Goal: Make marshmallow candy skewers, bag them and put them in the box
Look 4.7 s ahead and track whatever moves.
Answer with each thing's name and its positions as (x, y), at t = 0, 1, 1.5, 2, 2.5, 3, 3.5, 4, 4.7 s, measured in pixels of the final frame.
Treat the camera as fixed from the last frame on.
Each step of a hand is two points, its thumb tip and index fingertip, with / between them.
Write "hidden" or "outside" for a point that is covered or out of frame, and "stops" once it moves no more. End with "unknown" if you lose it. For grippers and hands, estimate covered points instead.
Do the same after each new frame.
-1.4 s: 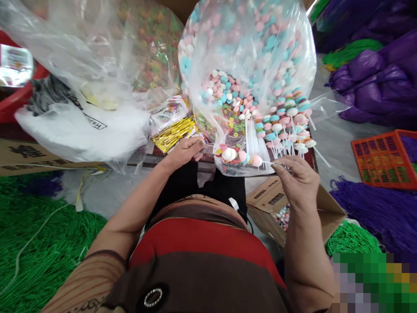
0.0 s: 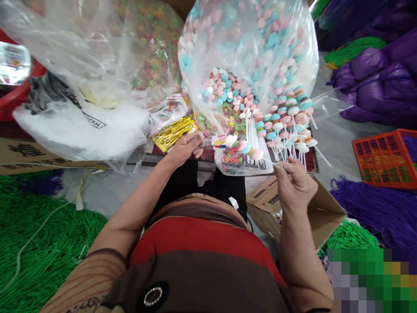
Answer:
marshmallow skewer with white top and pink base: (242, 147) (231, 150) (227, 144) (218, 140) (225, 140) (218, 122) (221, 125) (216, 124) (249, 160)
clear printed candy wrapper: (207, 142) (214, 138) (214, 129) (209, 114) (220, 132) (217, 120) (220, 122) (215, 122) (250, 159)
left hand: (204, 135)/(197, 147) (208, 145)/(203, 154) (234, 144)/(225, 148) (234, 122)/(228, 117) (237, 154)/(235, 135) (241, 140)/(235, 145) (230, 147)/(218, 155) (231, 133)/(228, 143) (251, 179)/(238, 191)
right hand: (274, 166)/(271, 166) (254, 167)/(252, 167) (242, 168)/(237, 168) (234, 169)/(227, 169) (233, 165)/(225, 171) (224, 165)/(217, 174) (227, 162)/(219, 167) (223, 165)/(215, 170) (257, 165)/(243, 149)

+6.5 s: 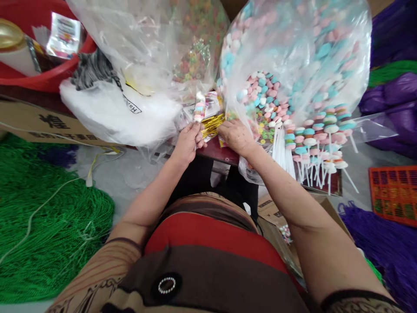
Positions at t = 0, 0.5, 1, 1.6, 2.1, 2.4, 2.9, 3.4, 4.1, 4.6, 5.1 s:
marshmallow skewer with white top and pink base: (199, 108) (200, 108) (200, 107) (201, 107) (225, 116) (231, 113) (249, 128) (241, 111) (237, 115) (253, 116) (250, 146)
clear printed candy wrapper: (199, 106) (200, 106) (200, 106) (201, 105) (225, 114) (231, 112) (249, 128) (242, 109) (238, 114) (254, 114) (250, 148)
gold twist tie: hidden hidden (218, 126) (223, 121) (219, 132) (222, 132) (227, 145) (228, 130) (227, 133) (233, 134) (230, 141)
left hand: (202, 114)/(201, 128) (202, 115)/(201, 128) (202, 117)/(201, 129) (203, 118)/(202, 128) (221, 129)/(213, 139) (221, 123)/(218, 137) (230, 141)/(225, 152) (231, 124)/(224, 137) (225, 123)/(223, 135) (232, 135)/(232, 132) (257, 156)/(252, 166)
right hand: (220, 131)/(218, 134) (221, 129)/(218, 132) (224, 128)/(220, 130) (226, 118)/(227, 123) (222, 134)/(223, 139) (224, 134)/(227, 140) (230, 143)/(225, 139) (232, 128)/(229, 136) (229, 134)/(226, 136) (235, 135)/(237, 142) (245, 125)/(244, 130)

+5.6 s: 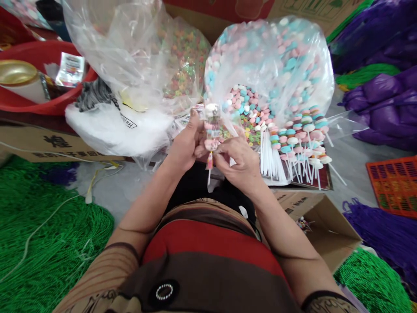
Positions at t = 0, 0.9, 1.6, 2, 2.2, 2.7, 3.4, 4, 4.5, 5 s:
marshmallow skewer with white top and pink base: (212, 130) (239, 185) (250, 186) (277, 200) (311, 226) hidden hidden hidden hidden hidden
clear printed candy wrapper: (212, 129) (239, 186) (249, 188) (276, 201) (310, 226) hidden hidden hidden hidden hidden
gold twist tie: (211, 152) hidden (262, 168) (295, 195) (324, 223) hidden hidden hidden hidden hidden
clear printed candy wrapper: hidden hidden hidden hidden hidden hidden (210, 142) (216, 137) (229, 143) (235, 146)
left hand: (194, 108)/(223, 136) (237, 184)/(242, 188) (258, 188)/(247, 192) (249, 184)/(259, 179) (233, 164)/(240, 162) (223, 154)/(227, 153) (216, 147)/(212, 146) (216, 134)/(217, 139) (237, 142)/(231, 129) (228, 147)/(227, 131)
right hand: (218, 150)/(217, 157) (237, 160)/(235, 165) (270, 163)/(252, 169) (292, 190)/(286, 194) (323, 219)/(318, 225) (286, 177)/(281, 173) (262, 153)/(262, 153) (254, 146)/(252, 144) (246, 148)/(245, 153) (249, 154)/(251, 154)

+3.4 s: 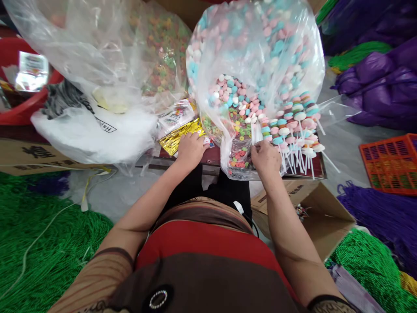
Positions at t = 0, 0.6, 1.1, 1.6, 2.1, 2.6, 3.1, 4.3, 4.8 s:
clear printed candy wrapper: (199, 140) (204, 135) (216, 141) (223, 143) (226, 149) (226, 152) (229, 151) (218, 137) (215, 134)
left hand: (206, 145)/(202, 143) (204, 131)/(205, 136) (224, 139)/(217, 125) (216, 145)/(214, 128) (224, 151)/(222, 147) (221, 150)/(209, 159) (225, 149)/(215, 159) (214, 133)/(207, 148) (204, 128)/(203, 146)
right hand: (254, 147)/(254, 147) (243, 141)/(242, 139) (233, 145)/(234, 150) (237, 151)/(240, 150) (240, 149)/(245, 150) (237, 149)/(237, 156) (245, 146)/(240, 157) (333, 110)/(320, 116) (322, 117)/(311, 123)

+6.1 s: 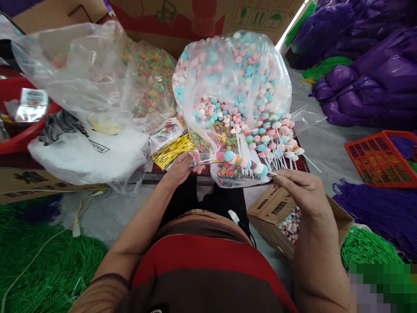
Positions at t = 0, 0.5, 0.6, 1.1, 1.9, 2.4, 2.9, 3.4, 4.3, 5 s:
clear printed candy wrapper: (203, 159) (209, 159) (210, 159) (212, 159) (216, 163) (219, 165) (217, 153) (208, 143) (210, 146) (256, 179)
marshmallow skewer with blue ends: (245, 163) (248, 163) (247, 164) (251, 164) (244, 170) (231, 169) (222, 159) (211, 148) (211, 150) (255, 181)
right hand: (271, 176)/(269, 175) (271, 176)/(266, 174) (270, 178)/(266, 175) (275, 178)/(270, 177) (270, 179)/(266, 177) (257, 179)/(256, 186) (239, 180)/(232, 178) (227, 178)/(223, 183) (222, 181)/(220, 187) (258, 184)/(242, 166)

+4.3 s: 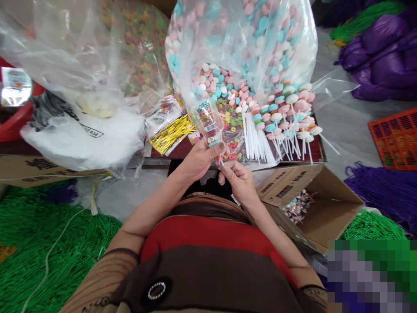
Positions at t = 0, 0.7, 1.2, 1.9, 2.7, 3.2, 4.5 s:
clear printed candy wrapper: (209, 126) (262, 163) (245, 155) (156, 110) (177, 112) (192, 111) (205, 114)
marshmallow skewer with blue ends: (211, 131) (261, 165) (244, 157) (156, 112) (177, 114) (192, 114) (205, 116)
gold twist tie: hidden hidden hidden (185, 133) (183, 129) (191, 136) (200, 134)
left hand: (229, 142)/(224, 146) (252, 191)/(248, 201) (240, 171)/(233, 184) (161, 122)/(165, 134) (181, 125)/(180, 136) (190, 124)/(186, 142) (192, 122)/(199, 143)
right hand: (223, 166)/(221, 172) (264, 169)/(246, 148) (239, 160)/(236, 144) (188, 135)/(187, 138) (187, 130)/(190, 134) (192, 135)/(195, 140) (198, 132)/(198, 139)

